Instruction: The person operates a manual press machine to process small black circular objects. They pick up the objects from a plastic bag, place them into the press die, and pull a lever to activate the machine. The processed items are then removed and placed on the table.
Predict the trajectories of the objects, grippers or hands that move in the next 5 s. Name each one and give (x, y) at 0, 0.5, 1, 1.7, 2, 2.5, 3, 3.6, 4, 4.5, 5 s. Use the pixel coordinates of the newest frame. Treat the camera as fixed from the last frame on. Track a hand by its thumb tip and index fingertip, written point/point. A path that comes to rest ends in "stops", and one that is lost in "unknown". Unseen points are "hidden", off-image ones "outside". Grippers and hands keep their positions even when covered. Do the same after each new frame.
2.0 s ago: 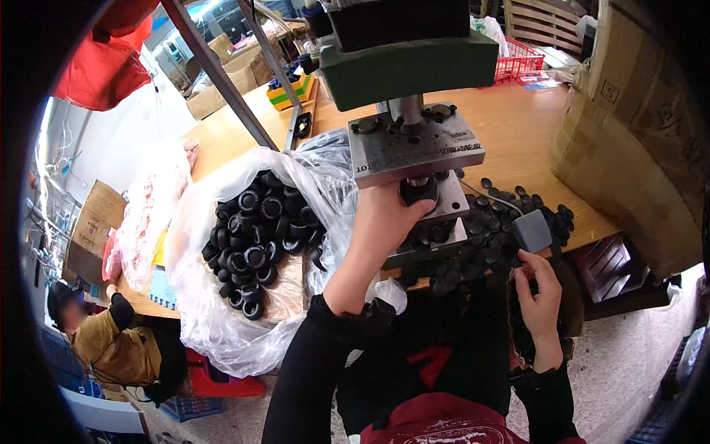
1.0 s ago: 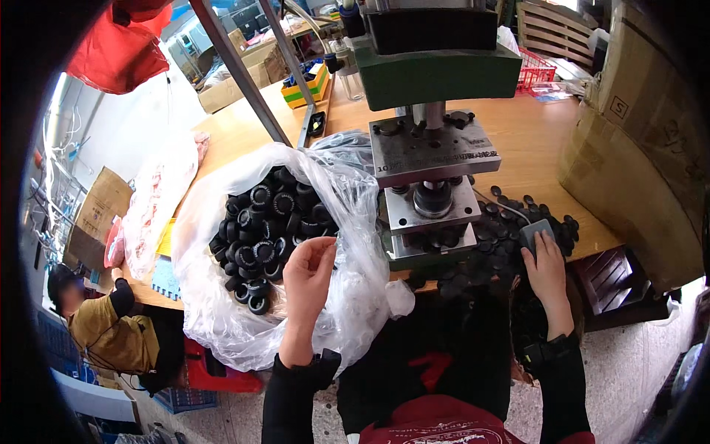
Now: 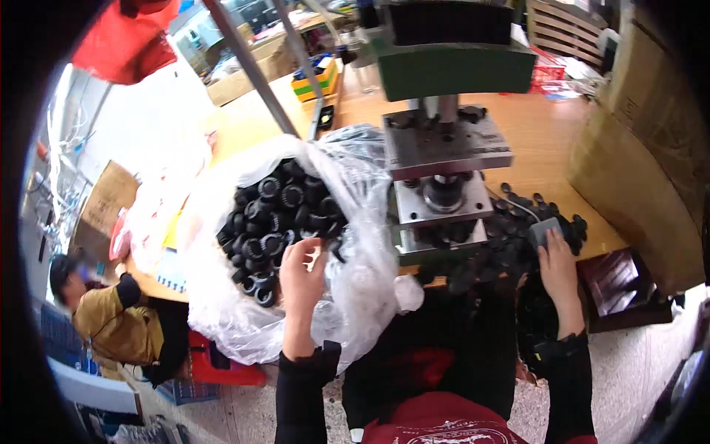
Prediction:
black rubber wheel: (444, 190) (444, 190) (444, 190) (437, 192) (434, 236) (470, 282) (515, 295) hidden hidden hidden hidden
black rubber wheel: (339, 251) (339, 251) (339, 251) (339, 251) (339, 251) (339, 251) (339, 251) (333, 256) (348, 252) (420, 202) (443, 192)
left hand: (323, 257)/(316, 241) (347, 265)/(334, 237) (367, 253)/(350, 239) (448, 196)/(415, 171) (450, 260)/(412, 213) (466, 300)/(456, 260) (340, 259)/(331, 233) (339, 265)/(326, 242) (326, 249)/(342, 239) (432, 223)/(406, 191) (456, 202)/(439, 176)
right hand: (543, 248)/(551, 232) (538, 240)/(546, 228) (544, 250)/(553, 233) (548, 275)/(552, 258) (542, 277)/(547, 256) (458, 310)/(486, 242) (539, 276)/(490, 266) (558, 312)/(561, 305) (561, 283)/(567, 267) (539, 250)/(549, 229) (548, 253)/(553, 234)

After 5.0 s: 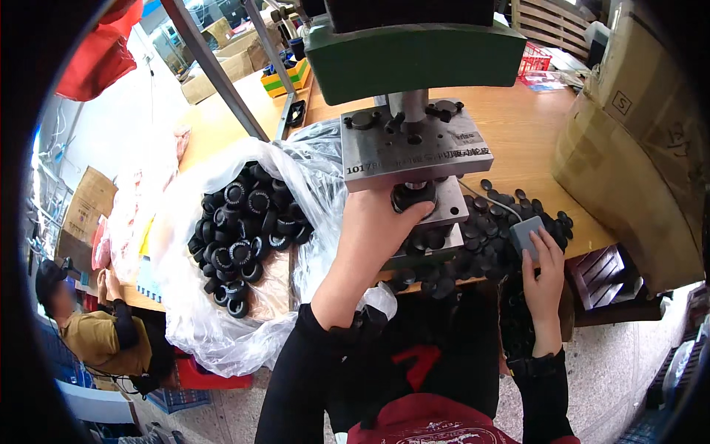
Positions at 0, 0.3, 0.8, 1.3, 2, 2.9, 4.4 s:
black rubber wheel: hidden hidden hidden (290, 206) (343, 251) (407, 195) (428, 196)
left hand: (427, 207)/(408, 178) (430, 205)/(408, 174) (308, 242)/(291, 222) (301, 213)/(282, 190) (356, 275)/(331, 225) (420, 203)/(392, 170) (377, 240)/(354, 199)
right hand: (529, 255)/(535, 235) (522, 248)/(530, 226) (522, 243)/(533, 225) (526, 265)/(541, 240) (404, 193)/(425, 169) (540, 268)/(550, 245) (424, 223)/(449, 189)

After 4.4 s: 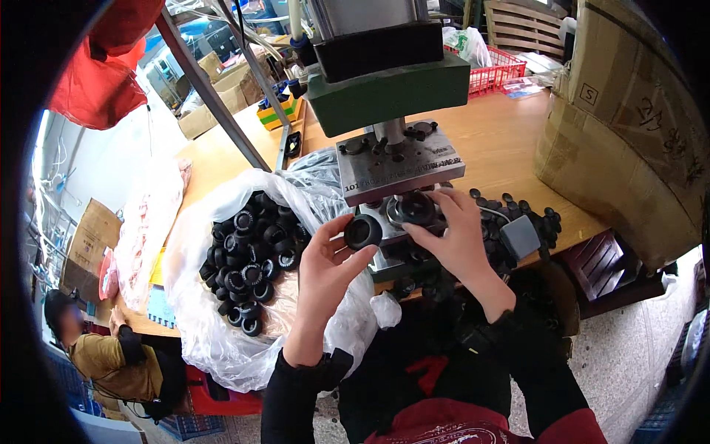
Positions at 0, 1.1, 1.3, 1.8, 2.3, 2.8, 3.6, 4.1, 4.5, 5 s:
black rubber wheel: (362, 232) (410, 211) (410, 211) (412, 204) (479, 222) (568, 299) hidden hidden hidden hidden
black rubber wheel: hidden hidden hidden (303, 263) (357, 230) (397, 201) (399, 198) stops
left hand: (374, 249)/(351, 216) (310, 244)/(303, 225) (280, 254)/(285, 233) (282, 267)/(291, 247) (364, 241)/(351, 214) (409, 214)/(387, 195) (413, 211)/(386, 182) (386, 247)/(362, 216) (314, 327)/(309, 315) (315, 330)/(310, 318)
right hand: (415, 231)/(435, 199) (505, 247)/(517, 228) (507, 249)/(518, 227) (402, 217)/(419, 186) (467, 235)/(486, 209) (561, 300)/(574, 287) (555, 309)/(570, 291) (521, 249)/(527, 228) (515, 240)/(523, 221) (515, 242)/(522, 223)

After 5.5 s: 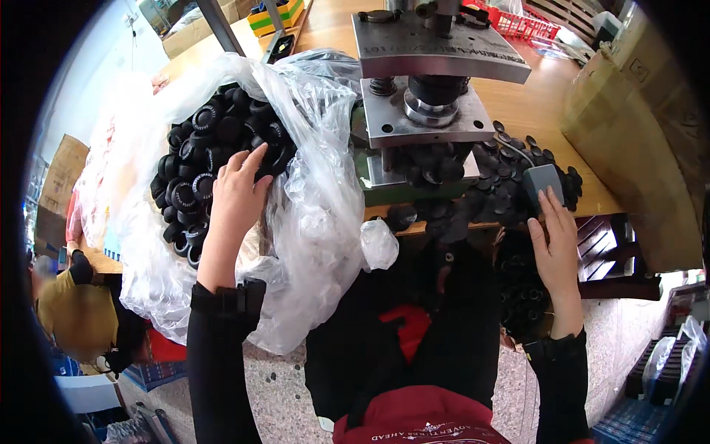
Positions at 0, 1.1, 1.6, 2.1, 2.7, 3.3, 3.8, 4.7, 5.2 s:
black rubber wheel: (436, 88) (436, 88) (446, 91) (550, 266) hidden hidden hidden hidden hidden
black rubber wheel: hidden (256, 192) (279, 188) (355, 173) (394, 129) (413, 124) (425, 132) (479, 183) hidden
black rubber wheel: hidden hidden hidden hidden hidden hidden hidden (337, 164) (413, 110)
left hand: (263, 179)/(262, 146) (238, 210)/(224, 157) (281, 213)/(258, 147) (383, 196)/(352, 134) (435, 127)/(403, 101) (435, 123)/(400, 89) (272, 176)/(264, 145) (356, 196)/(335, 131) (423, 139)/(400, 87)
right hand: (534, 220)/(543, 193) (436, 119)/(462, 93) (433, 97)/(456, 83) (540, 273)/(557, 252) (546, 264)/(556, 246) (547, 204)/(557, 182) (536, 198)/(547, 181) (484, 188)/(509, 152) (558, 268)/(578, 252)

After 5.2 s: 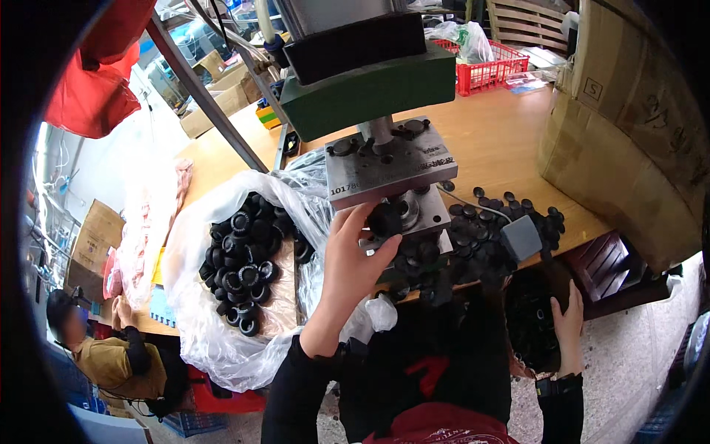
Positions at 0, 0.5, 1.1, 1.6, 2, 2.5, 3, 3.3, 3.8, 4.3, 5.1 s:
black rubber wheel: (384, 219) (395, 208) (403, 212) (403, 212) (404, 203) (532, 282) hidden hidden hidden hidden hidden
black rubber wheel: hidden hidden hidden (252, 260) (327, 276) (396, 210) (395, 209) (405, 210) (405, 210) (430, 217) hidden
black rubber wheel: hidden hidden hidden hidden hidden hidden hidden hidden (271, 263) (367, 218) (399, 214)
left hand: (395, 238)/(373, 201) (412, 218)/(389, 197) (351, 243)/(330, 223) (259, 275)/(244, 254) (333, 299)/(315, 251) (402, 229)/(381, 199) (407, 221)/(382, 196) (284, 271)/(278, 247) (287, 273)/(270, 249) (385, 234)/(368, 204) (286, 279)/(287, 260)
right hand: (554, 300)/(572, 280) (544, 287)/(553, 268) (510, 240)/(520, 225) (482, 247)/(488, 218) (389, 213)/(408, 184) (524, 294)/(546, 264) (523, 256)/(532, 235) (516, 247)/(524, 230) (450, 243)/(461, 211) (433, 234)/(452, 208) (515, 242)/(521, 227)

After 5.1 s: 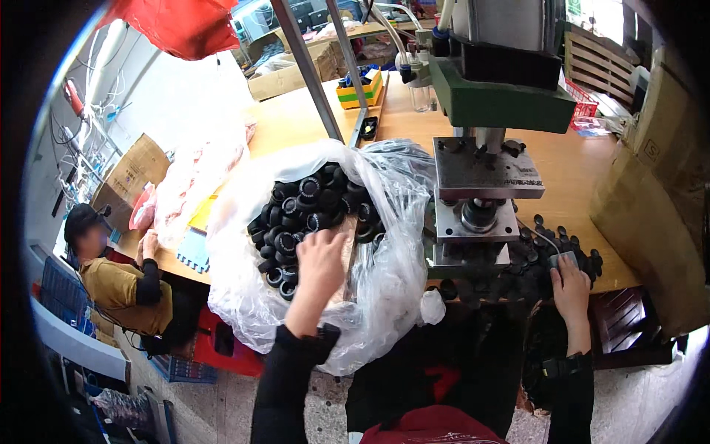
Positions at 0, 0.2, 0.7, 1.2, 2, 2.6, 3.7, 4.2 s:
black rubber wheel: (478, 213) (478, 213) (474, 211) (563, 320) hidden hidden hidden hidden
black rubber wheel: hidden hidden (397, 242) (450, 219) (466, 215) (475, 222) hidden hidden
black rubber wheel: hidden hidden hidden hidden hidden (287, 270) (469, 213) (471, 213)
left hand: (339, 255)/(344, 237) (302, 269)/(308, 254) (411, 262)/(403, 216) (458, 236)/(444, 202) (480, 224)/(460, 194) (297, 276)/(285, 264) (482, 222)/(465, 196) (406, 260)/(389, 231)
right hand: (554, 269)/(562, 258) (551, 265)/(555, 247) (465, 216)/(483, 197) (552, 325)/(570, 311) (556, 275)/(565, 258) (533, 270)/(540, 249) (561, 322)/(583, 303) (553, 267)/(562, 257)

